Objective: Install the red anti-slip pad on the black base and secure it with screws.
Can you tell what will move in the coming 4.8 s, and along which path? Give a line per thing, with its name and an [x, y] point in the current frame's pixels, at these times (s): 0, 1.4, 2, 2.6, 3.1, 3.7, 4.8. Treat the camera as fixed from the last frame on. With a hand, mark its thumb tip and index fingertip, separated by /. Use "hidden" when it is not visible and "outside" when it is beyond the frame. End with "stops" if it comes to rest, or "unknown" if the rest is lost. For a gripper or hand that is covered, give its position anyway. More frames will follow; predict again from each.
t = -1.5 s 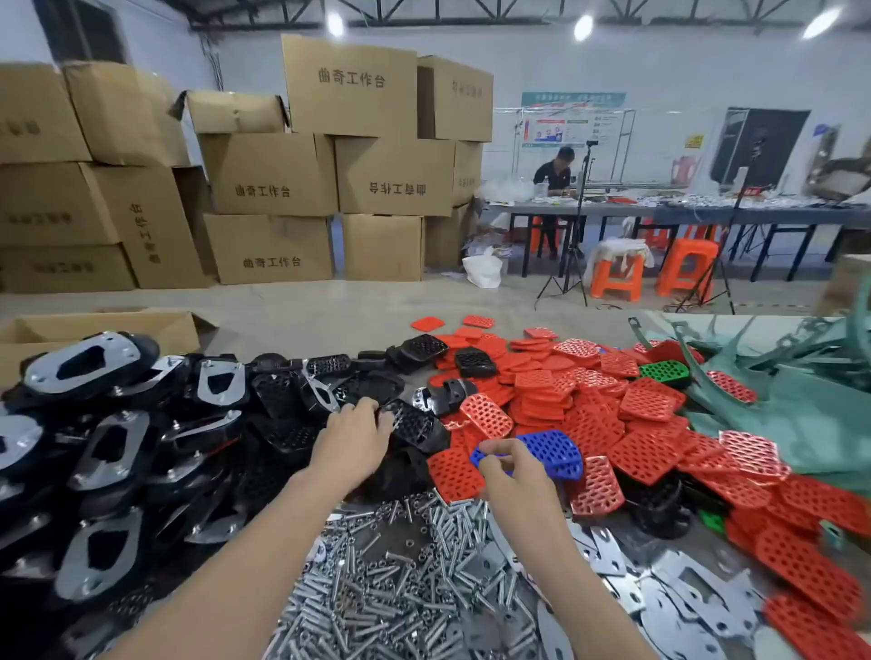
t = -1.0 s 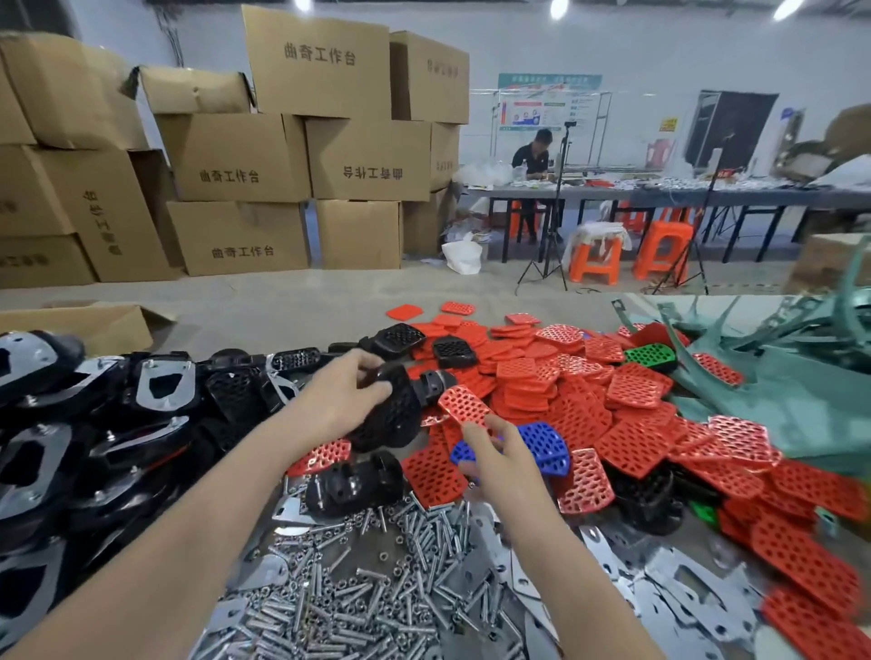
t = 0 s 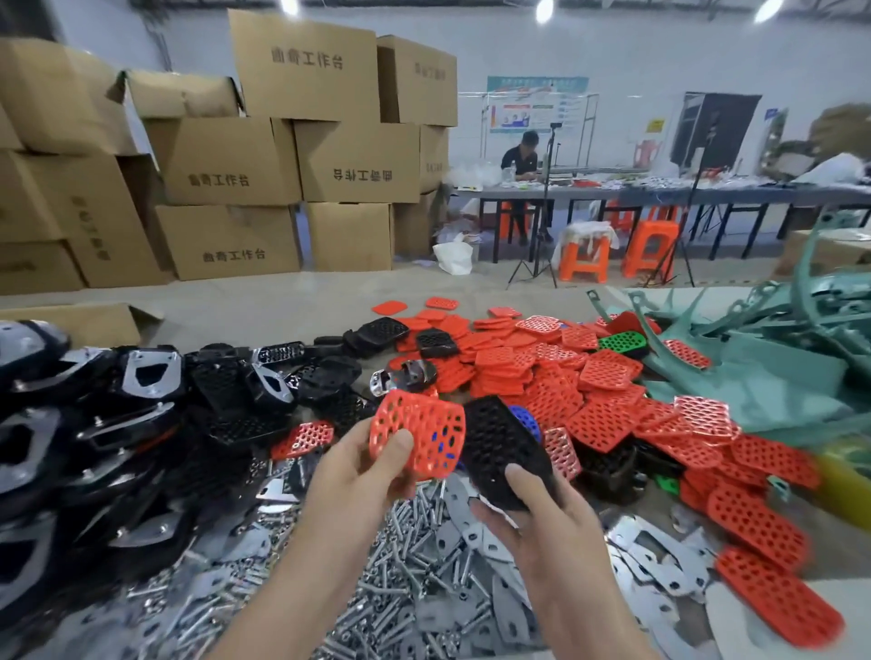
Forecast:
black plastic pedal base: [505, 450] [434, 496] [437, 504] [438, 508] [453, 516] [449, 513] [430, 508]
red perforated anti-slip pad: [418, 434] [408, 488] [411, 492] [410, 494] [413, 497] [387, 496] [410, 495]
left hand: [406, 436]/[420, 432] [396, 482]/[393, 453] [400, 482]/[388, 455] [397, 483]/[387, 462] [381, 486]/[401, 489] [375, 488]/[373, 495] [398, 488]/[377, 446]
right hand: [502, 472]/[492, 454] [438, 526]/[434, 474] [434, 524]/[431, 478] [433, 520]/[429, 480] [470, 491]/[436, 481] [472, 492]/[440, 490] [437, 516]/[426, 486]

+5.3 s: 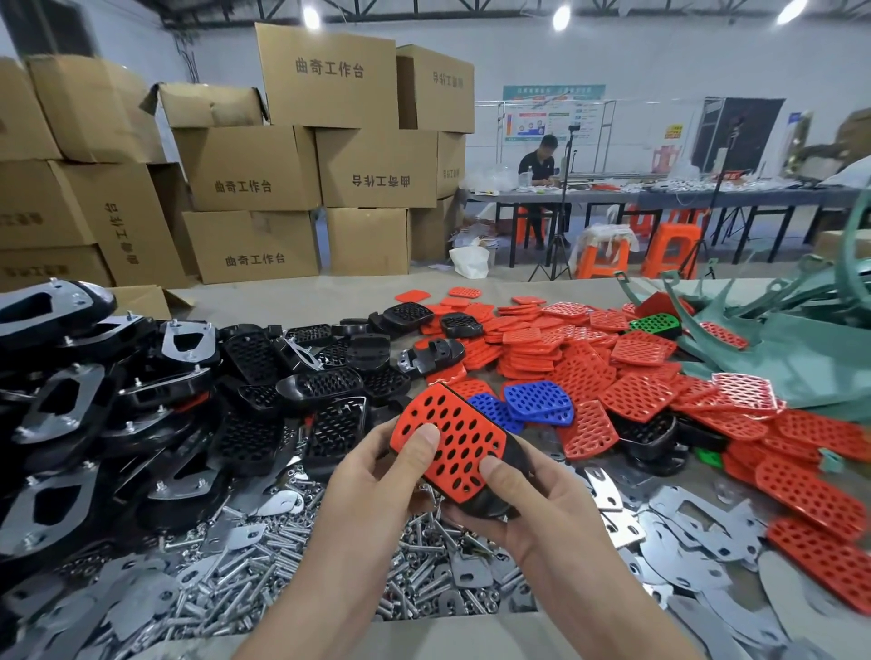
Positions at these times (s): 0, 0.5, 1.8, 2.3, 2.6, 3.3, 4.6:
black plastic pedal base: [470, 459] [473, 461] [475, 464] [497, 462] [463, 472] [470, 473] [485, 487]
red perforated anti-slip pad: [449, 441] [460, 447] [461, 447] [489, 445] [459, 456] [468, 457] [489, 468]
left hand: [436, 424]/[437, 417] [400, 413]/[460, 431] [402, 403]/[458, 423] [436, 422]/[497, 437] [438, 436]/[473, 461] [449, 433]/[481, 450] [431, 409]/[486, 449]
right hand: [469, 460]/[462, 439] [484, 473]/[476, 426] [483, 460]/[471, 429] [500, 454]/[495, 427] [468, 469]/[460, 447] [479, 480]/[459, 459] [496, 455]/[463, 447]

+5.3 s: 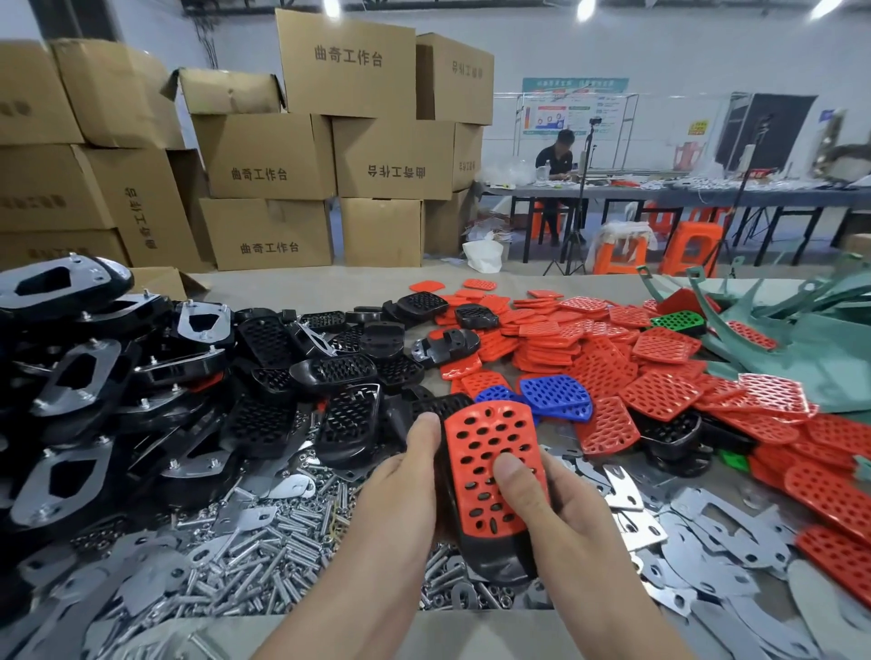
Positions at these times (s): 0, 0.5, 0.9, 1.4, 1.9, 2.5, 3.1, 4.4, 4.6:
black plastic pedal base: [490, 490] [513, 488] [502, 487] [510, 508] [511, 505] [491, 513] [498, 483] [525, 501] [520, 498]
red perforated anti-slip pad: [495, 468] [515, 465] [504, 465] [508, 489] [511, 488] [488, 500] [500, 475] [537, 480] [531, 479]
left hand: [436, 403]/[486, 448] [485, 427]/[518, 451] [437, 393]/[505, 437] [465, 413]/[489, 485] [508, 419]/[516, 437] [486, 433]/[504, 447] [473, 440]/[511, 434] [511, 456]/[552, 468] [491, 444]/[537, 454]
right hand: [498, 462]/[471, 441] [513, 455]/[491, 433] [499, 455]/[473, 439] [491, 456]/[466, 475] [509, 452]/[483, 447] [489, 450]/[473, 442] [522, 435]/[485, 428] [574, 434]/[505, 443] [555, 441]/[502, 441]

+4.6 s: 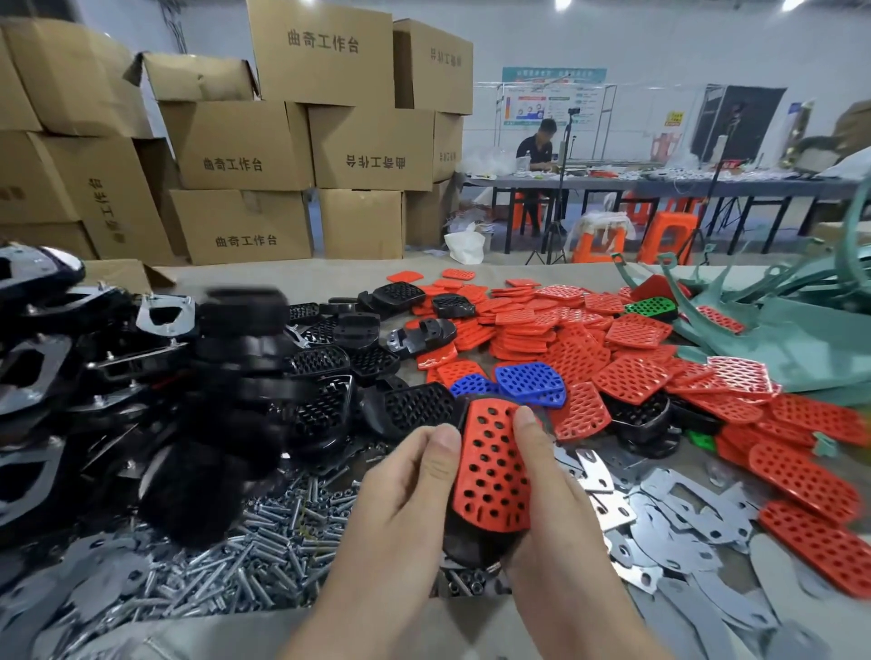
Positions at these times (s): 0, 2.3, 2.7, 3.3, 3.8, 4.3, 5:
black plastic pedal base: [485, 483] [449, 469] [451, 467] [447, 464] [442, 467] [439, 459] [419, 461]
red perforated anti-slip pad: [495, 464] [442, 442] [442, 446] [435, 442] [433, 447] [412, 437] [403, 443]
left hand: [453, 430]/[502, 438] [393, 420]/[441, 469] [429, 418]/[442, 425] [435, 431]/[441, 433] [423, 429]/[443, 450] [399, 413]/[429, 426] [385, 415]/[409, 410]
right hand: [519, 425]/[469, 427] [474, 450]/[433, 453] [434, 465]/[439, 441] [434, 503]/[426, 452] [436, 514]/[426, 446] [444, 492]/[433, 431] [422, 514]/[413, 441]

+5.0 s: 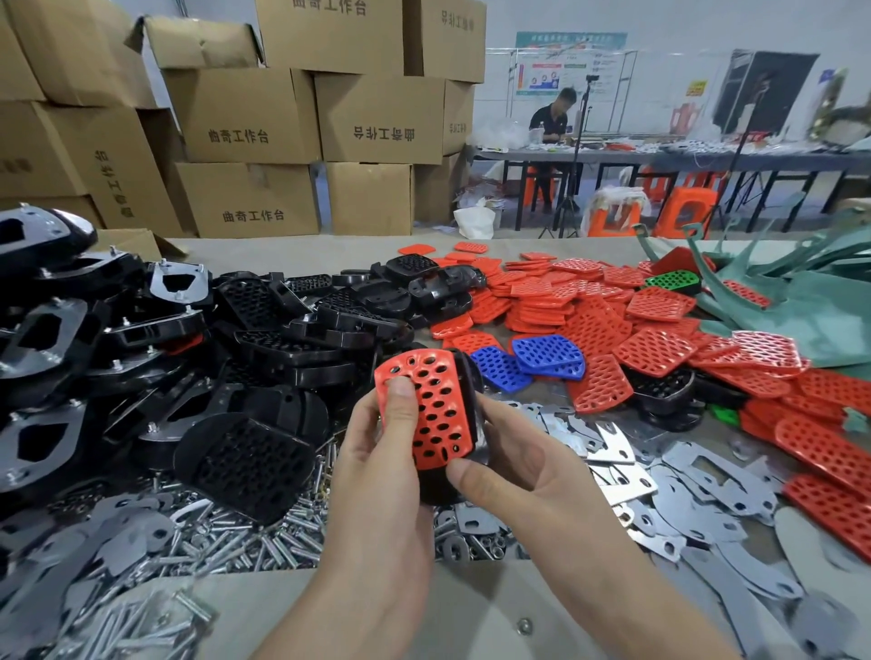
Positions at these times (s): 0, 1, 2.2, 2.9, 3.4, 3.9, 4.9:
black plastic pedal base: [442, 426] [448, 416] [467, 421] [481, 446] [481, 460] [481, 449] [472, 469]
red perforated anti-slip pad: [426, 408] [440, 390] [466, 393] [483, 428] [487, 436] [487, 425] [485, 445]
left hand: [408, 379]/[430, 377] [424, 376]/[421, 350] [427, 367]/[445, 357] [419, 375]/[454, 375] [438, 372]/[466, 371] [439, 364]/[459, 372] [443, 372]/[497, 429]
right hand: [445, 478]/[436, 406] [453, 456]/[453, 373] [489, 422]/[464, 395] [496, 438]/[461, 420] [484, 440]/[451, 432] [490, 430]/[450, 443] [468, 458]/[443, 448]

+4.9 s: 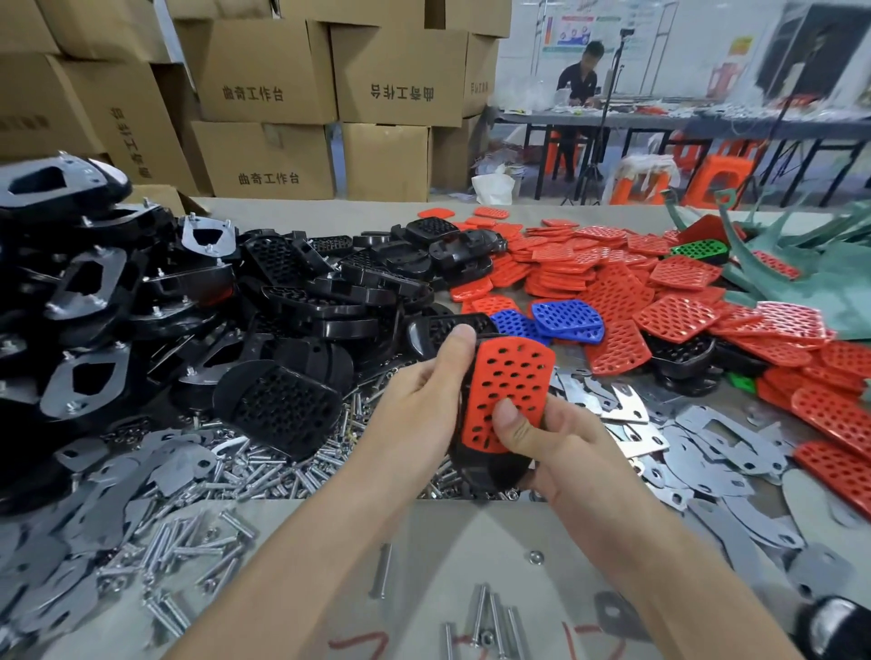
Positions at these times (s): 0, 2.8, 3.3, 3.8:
black plastic pedal base: [493, 415] [584, 434] [510, 357] [496, 371]
red perforated anti-slip pad: [506, 395] hidden [532, 357] [493, 356]
left hand: [469, 323]/[519, 379] [605, 478]/[611, 497] [483, 318]/[525, 333] [487, 343]/[501, 334]

